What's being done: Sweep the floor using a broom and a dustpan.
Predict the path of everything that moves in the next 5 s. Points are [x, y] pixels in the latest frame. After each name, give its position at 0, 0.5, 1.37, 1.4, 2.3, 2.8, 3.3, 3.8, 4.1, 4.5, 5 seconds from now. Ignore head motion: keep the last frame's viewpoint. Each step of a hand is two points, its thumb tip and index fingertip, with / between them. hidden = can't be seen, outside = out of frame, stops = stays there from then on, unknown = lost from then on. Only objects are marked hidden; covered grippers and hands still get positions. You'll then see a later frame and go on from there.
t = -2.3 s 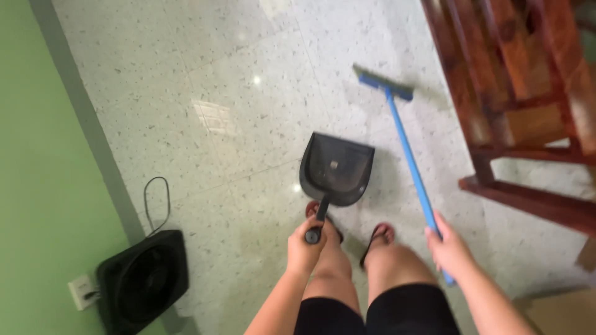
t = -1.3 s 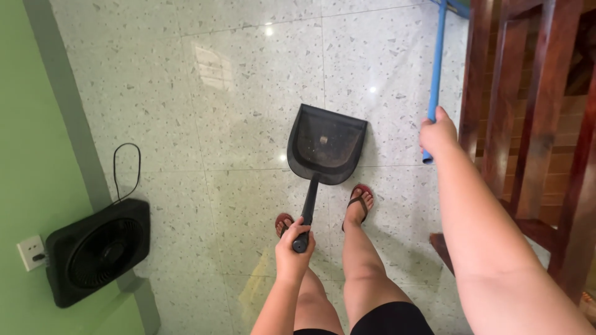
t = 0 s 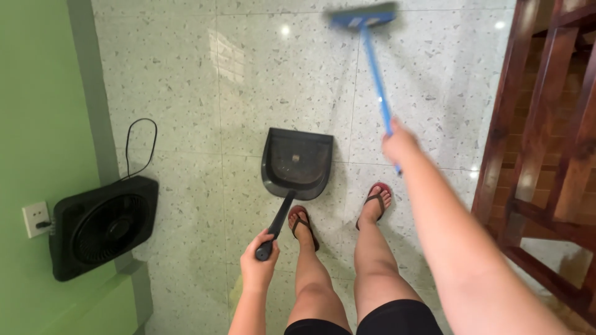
black long-handled dustpan: [295, 168] [280, 180] [363, 208] [365, 209] [388, 249] [392, 277] [405, 285] [403, 285] [404, 291] [405, 314] outside
blue broom: [376, 74] [349, 212] [399, 244] [403, 242] [390, 287] [421, 295] [415, 319] [382, 295] [405, 320] outside outside
left hand: [276, 242]/[271, 236] [258, 248]/[253, 241] [324, 275]/[329, 263] [325, 275]/[330, 264] [332, 281]/[337, 272] [328, 298]/[334, 291] [338, 309]/[345, 301] [336, 314]/[344, 306] [338, 325]/[345, 319] outside outside
right hand: [386, 134]/[395, 115] [375, 286]/[382, 261] outside/[412, 315] outside/[417, 315] outside [394, 324]/[393, 322] outside outside outside outside outside

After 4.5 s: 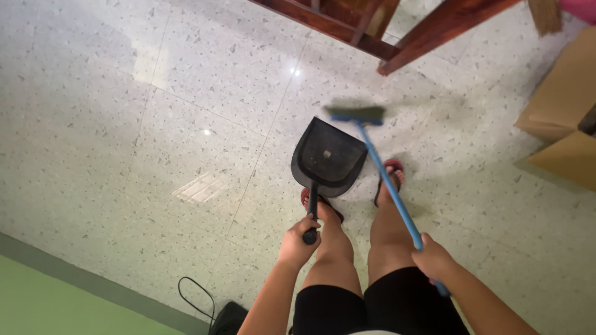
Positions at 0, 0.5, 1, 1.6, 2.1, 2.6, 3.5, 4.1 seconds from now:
black long-handled dustpan: [327, 162] [400, 141] [467, 110] [491, 113] [488, 125] [442, 177] [447, 235] [467, 268]
blue broom: [386, 180] [502, 124] [548, 4] [563, 131] [537, 130] [511, 193] [511, 240] [495, 295]
left hand: [318, 236]/[318, 227] [387, 215]/[387, 206] [454, 188]/[451, 176] [468, 187]/[464, 175] [460, 196]/[457, 184] [402, 229]/[397, 218] [412, 290]/[412, 282] [443, 329]/[443, 319]
right hand: [416, 251]/[418, 237] [529, 193]/[529, 174] [538, 75]/[539, 78] outside [521, 192]/[522, 184] [510, 260]/[513, 246] [509, 307]/[507, 290] outside

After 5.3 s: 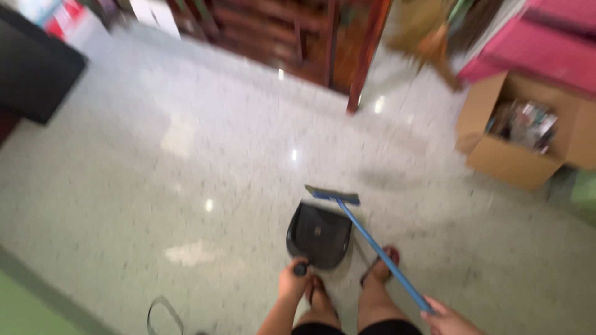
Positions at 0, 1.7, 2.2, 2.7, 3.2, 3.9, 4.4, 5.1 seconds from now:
black long-handled dustpan: [318, 236] [312, 224] [288, 203] [268, 191] [232, 215] [165, 209] [140, 210] [133, 246]
blue broom: [374, 245] hidden hidden [287, 115] [234, 148] [160, 129] [114, 152] [115, 220]
left hand: [310, 268]/[305, 261] [301, 249]/[293, 249] [289, 224]/[281, 225] [291, 206]/[286, 212] [251, 225]/[248, 231] [189, 206]/[186, 211] [166, 210]/[164, 214] [165, 237]/[163, 241]

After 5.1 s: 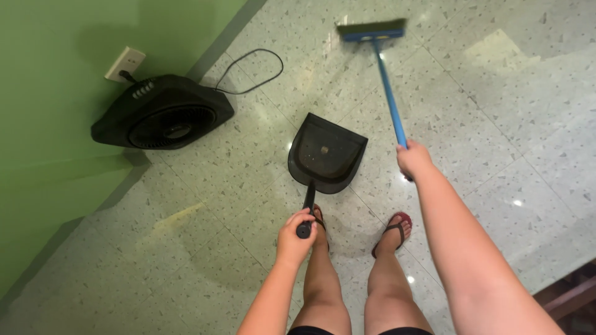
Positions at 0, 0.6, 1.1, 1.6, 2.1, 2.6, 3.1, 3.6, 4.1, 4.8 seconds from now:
black long-handled dustpan: [324, 158] [304, 157] [261, 154] [252, 151] [257, 149] [267, 150] [309, 172] [325, 176] [367, 188] [325, 186]
blue broom: [387, 91] [377, 124] [327, 132] [235, 76] [274, 63] [369, 112] [419, 95] [383, 201] [504, 141] [400, 156]
left hand: [315, 224]/[311, 218] [298, 223]/[293, 215] [266, 214]/[260, 209] [269, 214]/[263, 209] [277, 214]/[272, 210] [280, 213]/[275, 208] [303, 239]/[299, 231] [322, 244]/[320, 236] [351, 258]/[352, 249] [314, 254]/[311, 246]
right hand: [398, 146]/[399, 148] [417, 188]/[410, 185] [367, 191]/[370, 181] [285, 110]/[290, 102] [313, 93]/[317, 89] [416, 171]/[422, 165] [426, 161]/[438, 145] [430, 290]/[434, 272] [484, 195]/[488, 192] [442, 252]/[448, 243]

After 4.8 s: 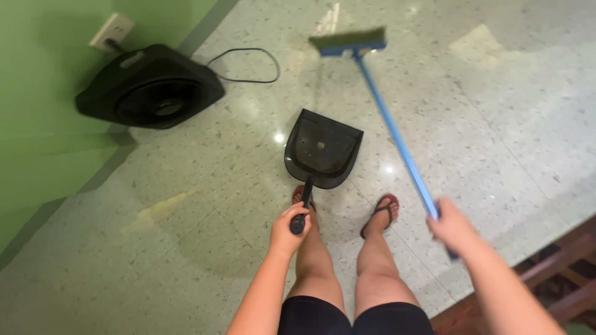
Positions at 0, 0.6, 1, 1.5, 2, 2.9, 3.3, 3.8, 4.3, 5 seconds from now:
black long-handled dustpan: [320, 154] [263, 169] [256, 195] [234, 233] [213, 231] [232, 241] [264, 238] [301, 240] [355, 238] [402, 242]
blue broom: [391, 128] [321, 185] [341, 199] [328, 214] [251, 147] [371, 208] [334, 240] [413, 239] [417, 230] [521, 240]
left hand: [308, 219]/[306, 211] [255, 228]/[252, 221] [235, 247]/[232, 243] [219, 285]/[215, 280] [207, 293]/[203, 288] [223, 304]/[222, 296] [245, 302]/[245, 294] [274, 300]/[278, 292] [323, 295]/[326, 288] [365, 293]/[369, 288]
right hand: [428, 216]/[433, 209] [357, 247]/[353, 224] [369, 274]/[374, 248] [350, 283]/[358, 257] [272, 198]/[276, 179] [364, 255]/[374, 250] [332, 308]/[347, 282] [399, 294]/[410, 280] [396, 282]/[414, 270] [493, 268]/[490, 265]

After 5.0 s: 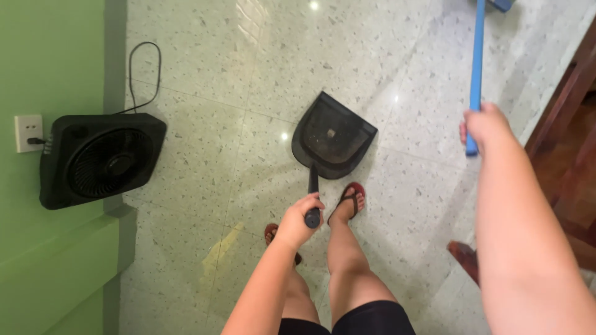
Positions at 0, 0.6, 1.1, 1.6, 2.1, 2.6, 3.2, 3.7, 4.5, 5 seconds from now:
black long-handled dustpan: [331, 142] [347, 150] [352, 186] [397, 171] [469, 134] [491, 120] [468, 123] [464, 123] [449, 156] [411, 201]
blue broom: [478, 61] [401, 202] [463, 204] [440, 213] outside [527, 153] [572, 42] [457, 167] [528, 177] [432, 239]
left hand: [321, 213]/[321, 206] [326, 212]/[325, 206] [312, 240]/[318, 230] [360, 234]/[363, 227] [444, 210]/[447, 201] [465, 199]/[466, 192] [442, 210]/[444, 202] [439, 203]/[440, 195] [408, 236]/[410, 229] [361, 249]/[367, 240]
right hand: [466, 112]/[465, 111] [424, 284]/[429, 268] [426, 247]/[443, 241] [422, 298]/[436, 281] [579, 141]/[584, 131] [523, 229]/[533, 212] [554, 92]/[566, 75] [494, 265]/[496, 244] [491, 251]/[506, 241] [398, 291]/[414, 285]

